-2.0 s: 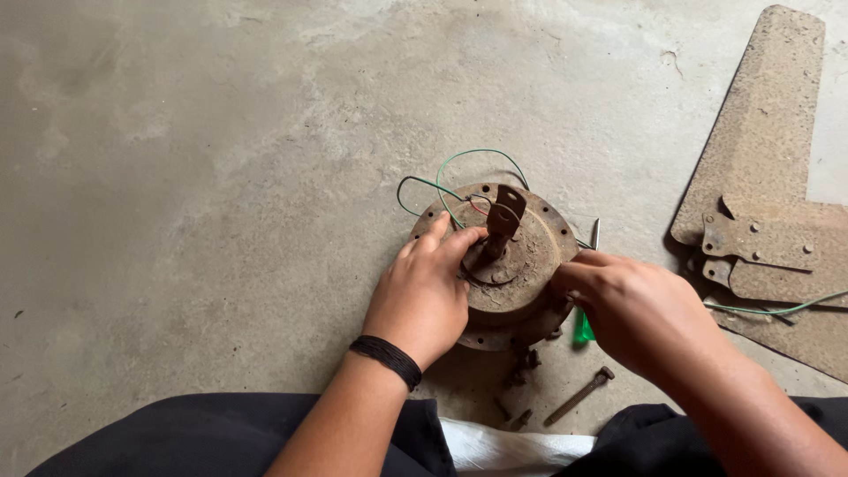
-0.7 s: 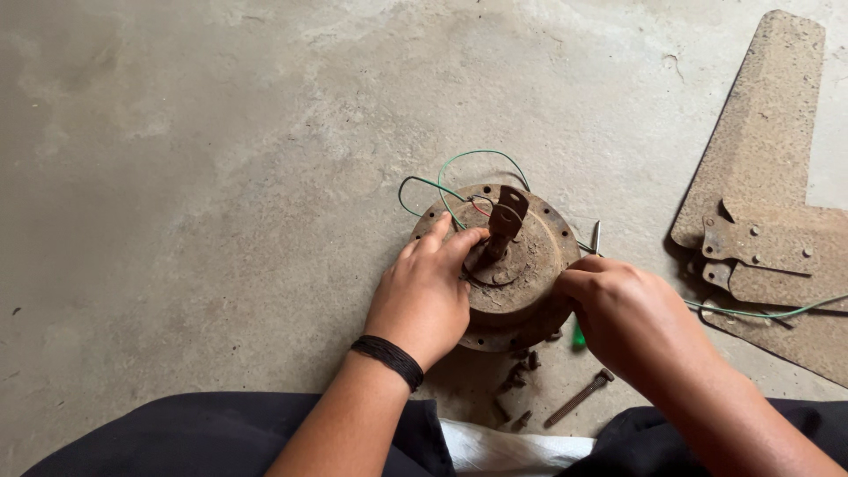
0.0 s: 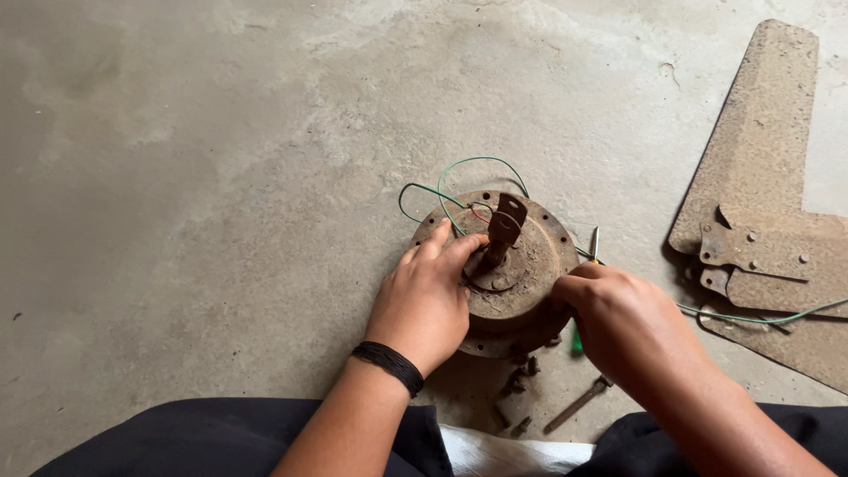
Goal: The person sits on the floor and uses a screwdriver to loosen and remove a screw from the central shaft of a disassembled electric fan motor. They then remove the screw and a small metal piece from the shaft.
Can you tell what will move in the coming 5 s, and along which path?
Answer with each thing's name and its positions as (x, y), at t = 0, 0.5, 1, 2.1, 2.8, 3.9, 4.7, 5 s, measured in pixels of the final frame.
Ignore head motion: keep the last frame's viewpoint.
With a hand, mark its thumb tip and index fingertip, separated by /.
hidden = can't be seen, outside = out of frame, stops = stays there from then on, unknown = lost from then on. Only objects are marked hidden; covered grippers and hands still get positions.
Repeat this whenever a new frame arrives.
right hand: (570, 299)/(550, 300) (559, 310)/(579, 304) (572, 298)/(570, 284) (568, 302)/(568, 289) (568, 307)/(568, 294) (565, 314)/(599, 313) (571, 309)/(592, 304) (570, 304)/(561, 290)

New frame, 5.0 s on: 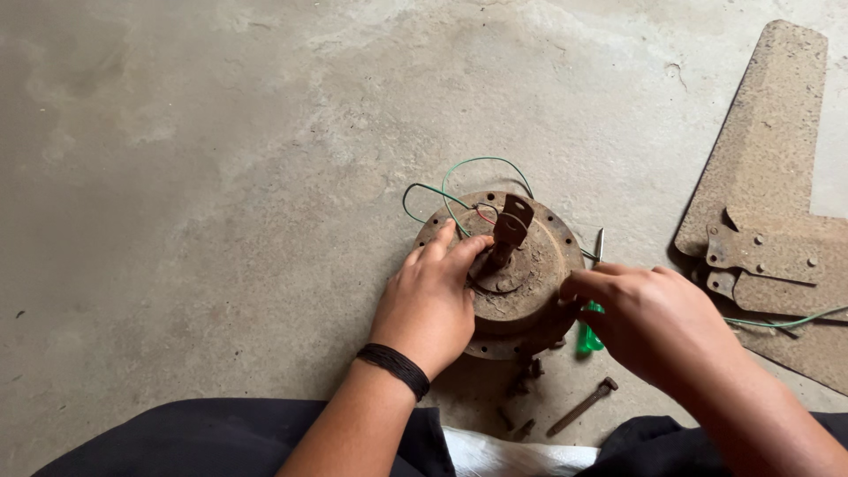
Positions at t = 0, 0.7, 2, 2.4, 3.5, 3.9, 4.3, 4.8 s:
left hand: (462, 289)/(484, 235) (460, 287)/(483, 238) (461, 289)/(485, 237) (463, 290)/(483, 238) (465, 290)/(486, 234) (484, 307)/(481, 229) stops
right hand: (574, 308)/(566, 293) (573, 311)/(567, 292) (574, 305)/(579, 296) (566, 309)/(565, 285) (582, 313)/(596, 310) (588, 319)/(594, 309) (571, 303)/(588, 325) (572, 310)/(582, 304)

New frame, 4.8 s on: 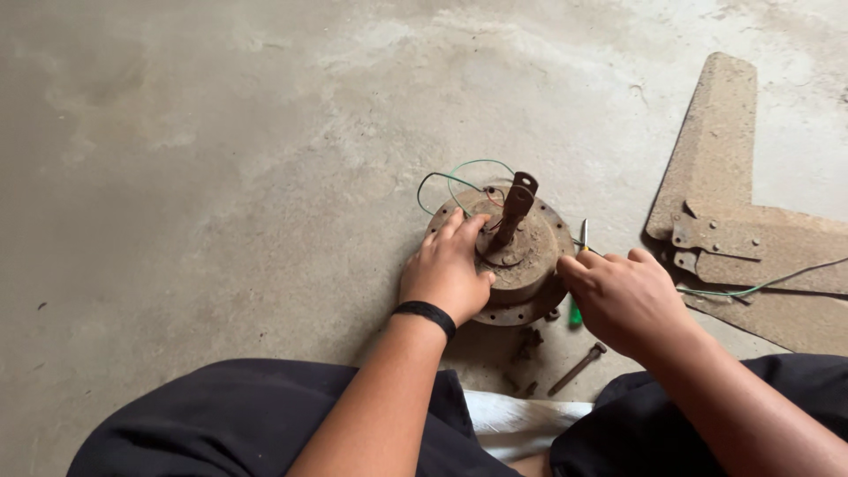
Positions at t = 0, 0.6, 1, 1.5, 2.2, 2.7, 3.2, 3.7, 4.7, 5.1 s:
right hand: (566, 280)/(574, 277) (560, 292)/(578, 275) (558, 273)/(588, 293) (563, 277)/(582, 284) (557, 286)/(585, 287) (560, 285)/(581, 280) (554, 286)/(583, 290) (566, 276)/(584, 280) (559, 280)/(588, 287) (560, 274)/(592, 307)

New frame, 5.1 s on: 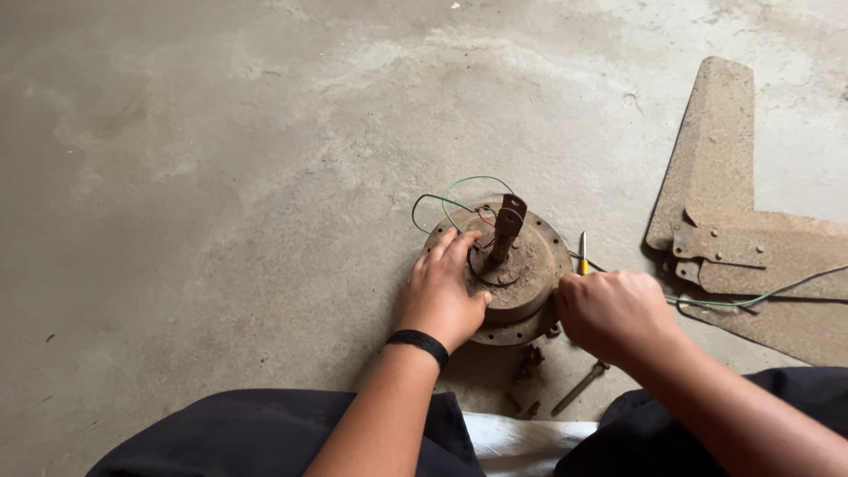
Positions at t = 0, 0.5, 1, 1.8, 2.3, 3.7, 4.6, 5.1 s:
right hand: (557, 289)/(593, 323) (566, 296)/(581, 295) (559, 313)/(588, 298) (554, 295)/(584, 304) (559, 305)/(583, 298) (564, 301)/(576, 292) (564, 300)/(588, 317) (565, 301)/(580, 296)

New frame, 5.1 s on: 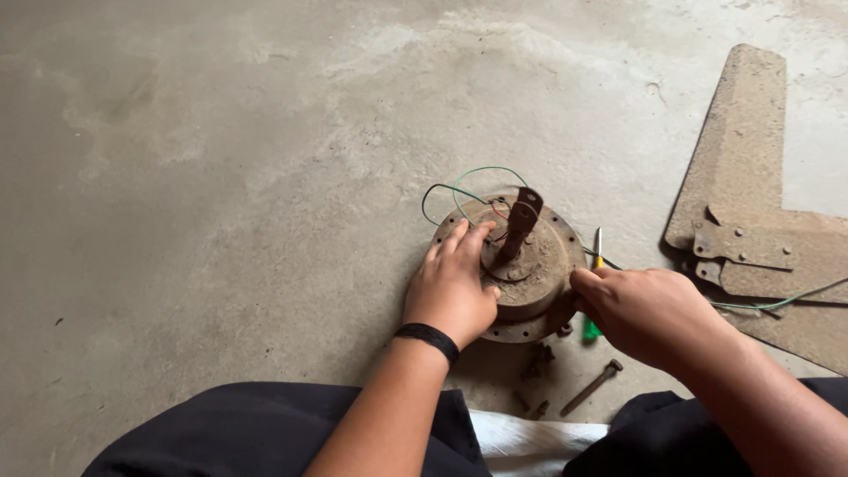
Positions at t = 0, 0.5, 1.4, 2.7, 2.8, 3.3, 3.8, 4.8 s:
left hand: (494, 291)/(487, 224) (493, 289)/(489, 220) (497, 290)/(494, 226) (494, 290)/(489, 227) (498, 287)/(487, 224) (509, 320)/(491, 225) (508, 332)/(484, 228) (496, 310)/(491, 277)
right hand: (578, 301)/(594, 296) (573, 292)/(591, 299) (582, 297)/(592, 294) (566, 300)/(596, 302) (575, 298)/(606, 300) (576, 289)/(570, 276) (571, 287)/(590, 288) (525, 393)/(522, 388)

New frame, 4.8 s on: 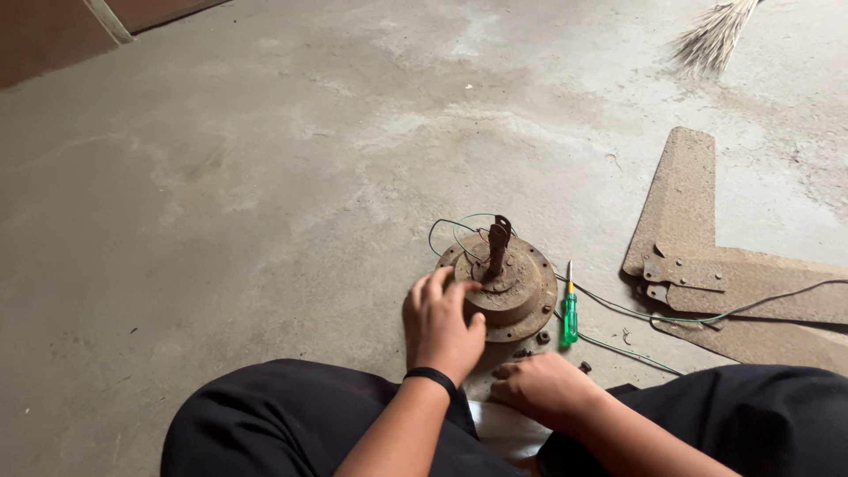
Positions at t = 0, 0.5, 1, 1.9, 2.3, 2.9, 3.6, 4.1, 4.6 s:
small metal screw: hidden hidden hidden (531, 322) (582, 364) (583, 289) (566, 146) (508, 230) (531, 279)
left hand: (477, 316)/(473, 289) (467, 306)/(459, 285) (491, 307)/(483, 284) (632, 391)/(586, 360) (705, 362)/(671, 347) (715, 360)/(692, 316) (497, 129)/(423, 82) (515, 216)/(490, 214) (504, 229)/(509, 242)
right hand: (505, 396)/(503, 394) (535, 378)/(525, 373) (554, 357)/(549, 349) (560, 380)/(550, 336) outside/(660, 388) (614, 320)/(573, 277) (563, 149)/(558, 140) (512, 234)/(496, 231) (531, 283)/(525, 275)

